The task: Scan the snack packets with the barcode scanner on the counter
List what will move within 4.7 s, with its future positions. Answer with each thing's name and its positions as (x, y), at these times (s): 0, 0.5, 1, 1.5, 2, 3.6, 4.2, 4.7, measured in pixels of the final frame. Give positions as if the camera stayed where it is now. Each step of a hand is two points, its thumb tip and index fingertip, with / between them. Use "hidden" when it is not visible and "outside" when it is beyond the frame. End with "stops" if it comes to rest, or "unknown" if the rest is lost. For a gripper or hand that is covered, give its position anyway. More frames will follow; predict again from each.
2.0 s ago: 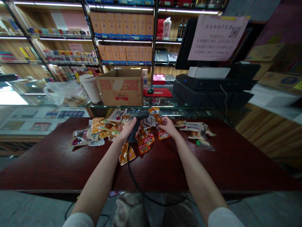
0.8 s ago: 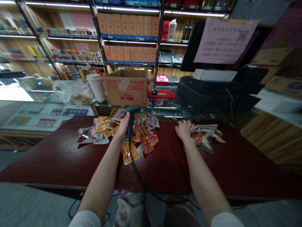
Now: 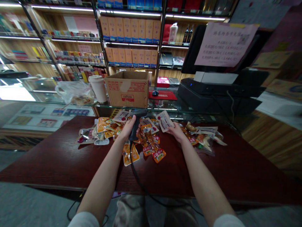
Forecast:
black barcode scanner: (135, 123) (141, 127) (145, 129) (144, 125) (143, 126) hidden (133, 124) (143, 128)
white snack packet: (164, 120) (163, 118) (176, 125) (179, 126) stops
orange-red snack packet: (156, 149) (156, 149) (156, 149) (165, 143) (167, 128) (196, 137) (195, 140) (195, 140)
white snack packet: (150, 125) (150, 125) (150, 125) (150, 125) (150, 125) (150, 125) (158, 126) (169, 122)
left hand: (136, 114)/(139, 126) (142, 118)/(145, 128) (146, 120)/(149, 127) (141, 117)/(149, 123) (143, 119)/(148, 127) unknown
right hand: (167, 127)/(170, 125) (164, 126)/(167, 124) (181, 126)/(186, 120) (156, 140)/(160, 136) (162, 129)/(165, 127) (172, 127)/(173, 121) (157, 133)/(164, 126) (164, 124)/(169, 119)

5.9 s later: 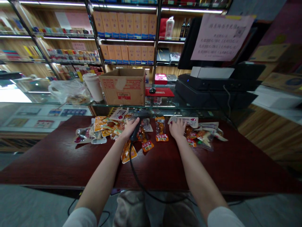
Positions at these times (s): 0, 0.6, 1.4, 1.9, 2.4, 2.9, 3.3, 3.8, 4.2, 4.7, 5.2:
black barcode scanner: (138, 124) (139, 125) (140, 124) (135, 123) (130, 120) (132, 121) (136, 124) (139, 126) (123, 119) (126, 121) (137, 125)
orange-red snack packet: (161, 129) (159, 123) (156, 127) (170, 123) (170, 129) stops
white snack packet: (147, 125) (147, 125) (147, 125) (147, 125) (145, 123) (146, 124) (158, 117) (157, 117) (174, 122) stops
orange-red snack packet: (146, 141) (146, 141) (146, 141) (146, 141) (146, 141) (146, 141) (146, 141) (146, 141) (146, 141) (155, 133) (159, 122)
left hand: (141, 117)/(142, 122) (141, 117)/(144, 124) (143, 117)/(145, 124) (137, 114)/(140, 121) (132, 112)/(136, 119) (134, 113)/(138, 120) (137, 115)/(141, 122) (142, 118)/(145, 124) (125, 111)/(130, 118) (126, 112)/(132, 120) (140, 115)/(145, 123)
right hand: (169, 124)/(171, 122) (159, 124)/(162, 119) (158, 127)/(157, 120) (167, 126)/(164, 123) (148, 126)/(153, 124) (147, 130)/(151, 126) (155, 124)/(158, 119) (155, 124)/(157, 118) (170, 123)/(175, 115) (153, 130)/(157, 124) (157, 122)/(159, 115)

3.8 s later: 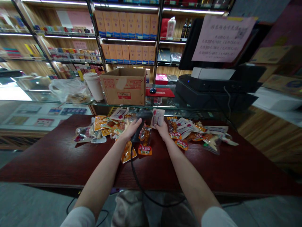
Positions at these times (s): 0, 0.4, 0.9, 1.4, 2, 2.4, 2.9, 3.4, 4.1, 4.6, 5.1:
black barcode scanner: (139, 126) (124, 119) (126, 121) (138, 125) (121, 121) (127, 122) (132, 125) (138, 124) (128, 121) (127, 121) (130, 123)
white snack packet: (158, 117) (174, 123) (174, 123) (174, 123) (174, 123) (174, 123) (174, 123) (174, 123) hidden hidden hidden
orange-red snack packet: (145, 140) (145, 140) (155, 134) (160, 122) (169, 128) (172, 131) (172, 131) (172, 131) hidden hidden hidden
yellow-orange snack pouch: hidden (135, 132) (135, 132) (135, 132) (135, 132) (147, 132) (159, 124) (158, 118) (169, 123) (180, 130) (181, 132)
left hand: (142, 118)/(145, 124) (126, 111)/(131, 118) (127, 112)/(132, 120) (140, 115)/(146, 123) (125, 112)/(129, 119) (128, 113)/(133, 121) (135, 115)/(139, 124) (141, 116)/(145, 124) (130, 113)/(132, 120) (129, 112)/(132, 120) (133, 114)/(137, 121)
right hand: (155, 124)/(158, 118) (170, 124)/(175, 116) (153, 130)/(158, 124) (157, 122)/(160, 115) (169, 122)/(176, 115) (147, 131)/(154, 128) (156, 128)/(161, 124) (156, 125)/(158, 119) (166, 126)/(166, 119) (167, 130)/(168, 127) (151, 127)/(153, 126)

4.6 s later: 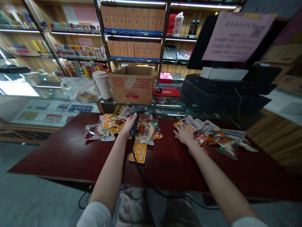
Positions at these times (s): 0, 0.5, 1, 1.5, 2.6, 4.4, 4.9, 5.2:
black barcode scanner: (135, 120) (139, 123) (138, 121) (141, 121) (146, 125) (138, 120) (141, 120) (141, 119)
clear chicken foot packet: (149, 132) (149, 132) (148, 131) (174, 124) (170, 118) (177, 131) hidden hidden
orange-red snack packet: (157, 134) (157, 134) (157, 134) (157, 134) (157, 134) (160, 127) (164, 118) (165, 117)
left hand: (137, 111)/(140, 119) (142, 113)/(145, 121) (140, 112)/(143, 119) (142, 113)/(146, 118) (150, 117)/(152, 124) (138, 111)/(143, 120) (141, 113)/(147, 120) (140, 111)/(147, 118)
right hand: (174, 130)/(174, 127) (158, 126)/(160, 126) (152, 127)/(153, 129) (173, 115)/(171, 119) (176, 113)/(171, 112) (158, 127)/(161, 126) (164, 125)/(163, 116) (167, 119)/(166, 117)

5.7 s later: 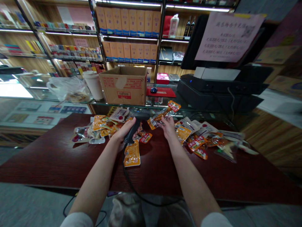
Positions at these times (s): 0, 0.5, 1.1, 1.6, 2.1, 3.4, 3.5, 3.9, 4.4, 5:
black barcode scanner: (134, 125) (138, 128) (126, 121) (123, 119) hidden (132, 122) (133, 122) (135, 123) (138, 125) (138, 126)
orange-red snack packet: (164, 115) (166, 115) (163, 127) (168, 125) stops
small clear brown snack packet: (145, 118) (145, 118) (145, 118) (144, 116) (151, 114) hidden hidden (165, 142) stops
small clear brown snack packet: hidden hidden hidden hidden hidden (149, 122) (150, 121) (154, 116) (155, 118) (157, 118)
left hand: (137, 117)/(141, 125) (142, 120)/(142, 130) (128, 114)/(131, 118) (122, 110)/(128, 117) unknown
right hand: (162, 118)/(166, 118) (164, 117)/(168, 116) (159, 129)/(158, 127) (147, 122)/(150, 114) (154, 120)/(154, 120) (150, 123)/(155, 117) (148, 126)/(152, 119) (153, 120)/(159, 116) (156, 121)/(161, 114) (155, 121)/(162, 113)

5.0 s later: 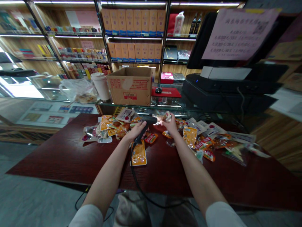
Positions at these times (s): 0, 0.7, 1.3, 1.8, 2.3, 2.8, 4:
black barcode scanner: (144, 126) (131, 121) (126, 120) (129, 120) (137, 123) (135, 121) (133, 118)
small clear brown snack packet: (162, 119) (170, 125) (173, 126) hidden hidden hidden hidden
orange-red snack packet: (150, 136) (150, 136) (146, 134) (156, 118) (160, 115) stops
left hand: (147, 121)/(148, 129) (133, 112)/(136, 118) (127, 112)/(131, 116) (130, 112)/(135, 118) (138, 115)/(142, 121) (135, 113)/(141, 120) (131, 112)/(140, 119)
right hand: (161, 121)/(168, 113) (162, 129)/(160, 126) (148, 135)/(151, 134) (160, 125)/(162, 122) (164, 123)/(164, 118) (166, 122)/(163, 119) (166, 120)/(168, 123)

